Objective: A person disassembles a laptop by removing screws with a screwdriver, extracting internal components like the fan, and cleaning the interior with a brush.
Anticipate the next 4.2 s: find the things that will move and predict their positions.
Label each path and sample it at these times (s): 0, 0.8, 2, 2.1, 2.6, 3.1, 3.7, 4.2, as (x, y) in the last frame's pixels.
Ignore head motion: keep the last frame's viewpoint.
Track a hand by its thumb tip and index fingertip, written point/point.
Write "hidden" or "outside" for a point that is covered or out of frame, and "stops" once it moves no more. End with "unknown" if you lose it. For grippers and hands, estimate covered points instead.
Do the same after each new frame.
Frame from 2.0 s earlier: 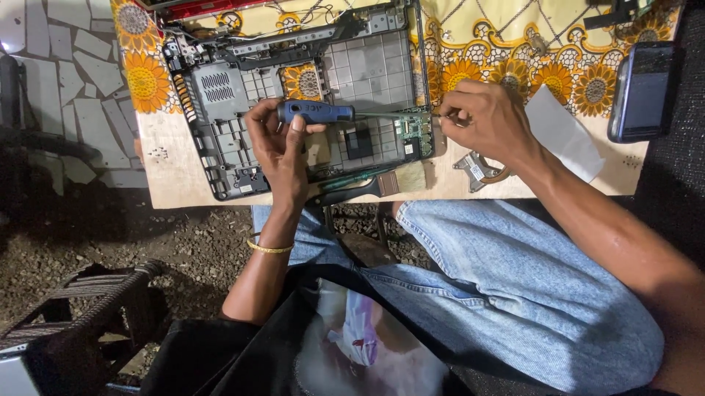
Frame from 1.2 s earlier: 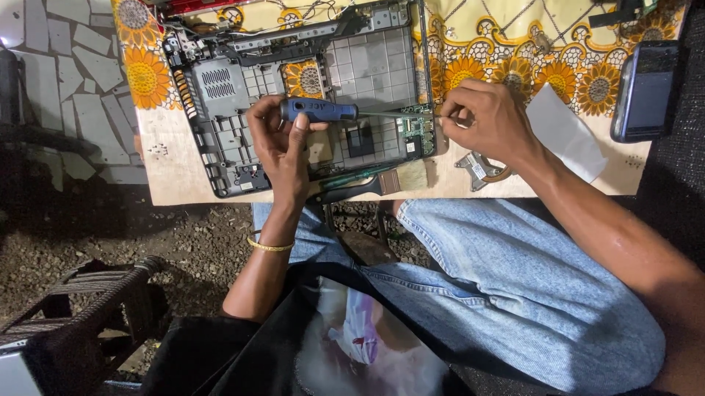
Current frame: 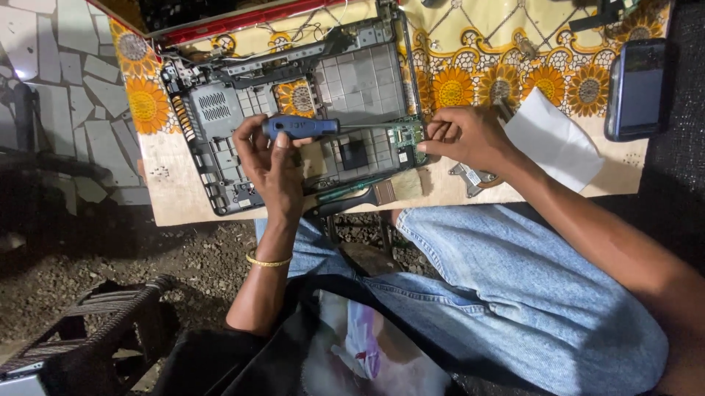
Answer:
blue-handled screwdriver: (316, 128) (390, 151) (411, 157) (429, 149) (472, 156) (489, 143) (435, 122) hidden
left hand: (279, 136)/(259, 122) (371, 166)/(373, 136) (415, 187)/(441, 162) (428, 188)/(454, 155) (476, 175)/(503, 173) (483, 164)/(544, 145) (480, 164)/(514, 127) (463, 136)/(503, 92)
right hand: (424, 146)/(430, 136) (421, 148)/(428, 140) (422, 146)/(429, 141) (419, 145)/(431, 142) (433, 139)/(430, 134) (439, 132)/(430, 125) (449, 138)/(457, 132) (448, 156)/(434, 122)

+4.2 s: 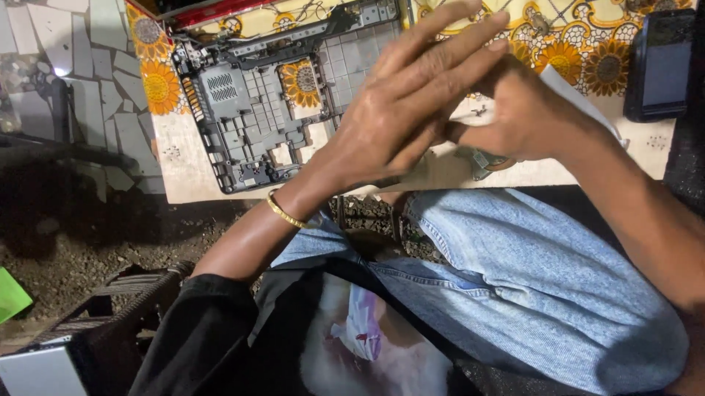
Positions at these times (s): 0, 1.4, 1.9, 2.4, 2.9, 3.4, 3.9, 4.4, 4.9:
blue-handled screwdriver: hidden (522, 39) (470, 56) (457, 63) (465, 59) (489, 38) (487, 73) (434, 201) (428, 200)
left hand: (453, 103)/(490, 52) (370, 117)/(380, 99) (367, 128)/(377, 113) (364, 131)/(376, 115) (363, 134)/(375, 115) (389, 130)/(395, 119) (372, 117)/(377, 115) (386, 111)/(386, 105) (456, 92)/(459, 92)
right hand: (442, 128)/(428, 94) (496, 64)/(513, 9) (452, 75)/(460, 46) (440, 84)/(446, 52) (448, 79)/(454, 50) (472, 54)/(479, 22) (462, 91)/(465, 79) (442, 214)/(424, 197) (440, 211)/(426, 194)

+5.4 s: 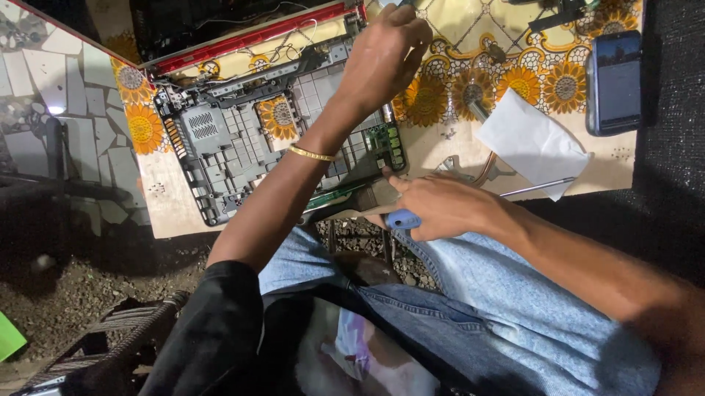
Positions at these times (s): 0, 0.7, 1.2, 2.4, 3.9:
blue-handled screwdriver: (407, 219) (408, 219) (407, 221) (407, 219) (378, 175)
left hand: (409, 42)/(421, 50) (419, 72)/(410, 84) (448, 44)/(455, 59) (499, 49)/(505, 23) (303, 204)/(300, 189)
right hand: (423, 227)/(427, 226) (422, 228)/(423, 227) (430, 227)/(435, 227) (429, 227)/(440, 223) (368, 208)/(383, 189)

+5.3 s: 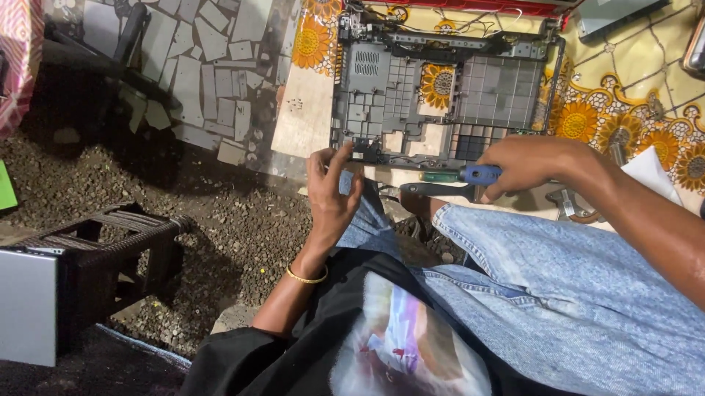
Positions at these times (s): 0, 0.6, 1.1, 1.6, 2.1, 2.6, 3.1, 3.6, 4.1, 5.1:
blue-handled screwdriver: (485, 175) (491, 174) (541, 152) (616, 187) (525, 182) (510, 197) stops
left hand: (357, 172)/(352, 144) (359, 170)/(355, 144) (349, 182)/(347, 159) (349, 181)/(350, 159) (348, 177)/(356, 157) (445, 363)/(461, 367) (481, 386)/(483, 385) (489, 369)/(482, 394) outside (460, 372)/(474, 383)
right hand: (485, 205)/(498, 197) (492, 199)/(500, 196) (522, 180)/(552, 178) (581, 211)/(576, 173) (498, 197)/(503, 169) (491, 197)/(489, 164) (488, 199)/(484, 166) (490, 198)/(487, 163) stops

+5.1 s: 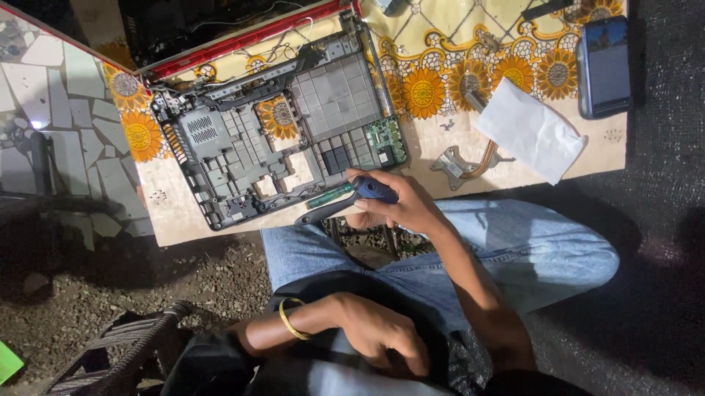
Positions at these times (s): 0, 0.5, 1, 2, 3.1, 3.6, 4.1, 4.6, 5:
left hand: (399, 381)/(416, 385) (387, 375)/(406, 379) (414, 378)/(423, 379) (395, 367)/(423, 388) (396, 366)/(425, 371) (409, 386)/outside (382, 379)/(403, 385) (410, 379)/(418, 374) (356, 219)/(352, 205)

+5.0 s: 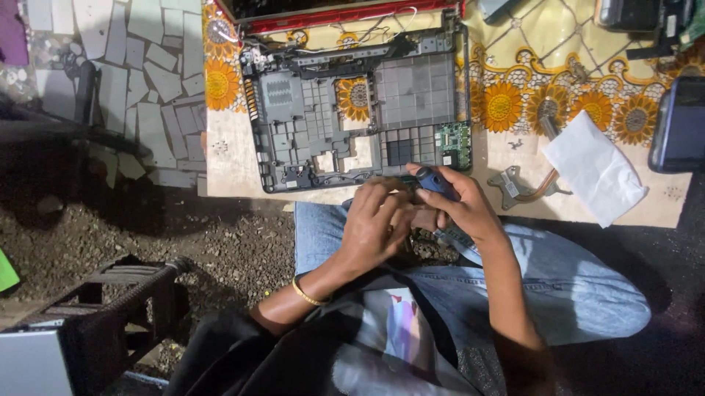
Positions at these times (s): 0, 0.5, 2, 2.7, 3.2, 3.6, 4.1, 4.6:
blue-handled screwdriver: (437, 185) (541, 40) (390, 155) (402, 161) (399, 158) (401, 154) stops
left hand: (414, 213)/(412, 199) (397, 203)/(397, 194) (369, 172)/(368, 163) (348, 164)/(353, 164) (354, 174)/(360, 176) (349, 173)/(350, 179) stops
right hand: (415, 192)/(411, 168) (506, 53)/(519, 50) (372, 169)/(374, 166) (389, 175)/(390, 167) (383, 168)/(389, 165) (376, 163)/(386, 165) stops

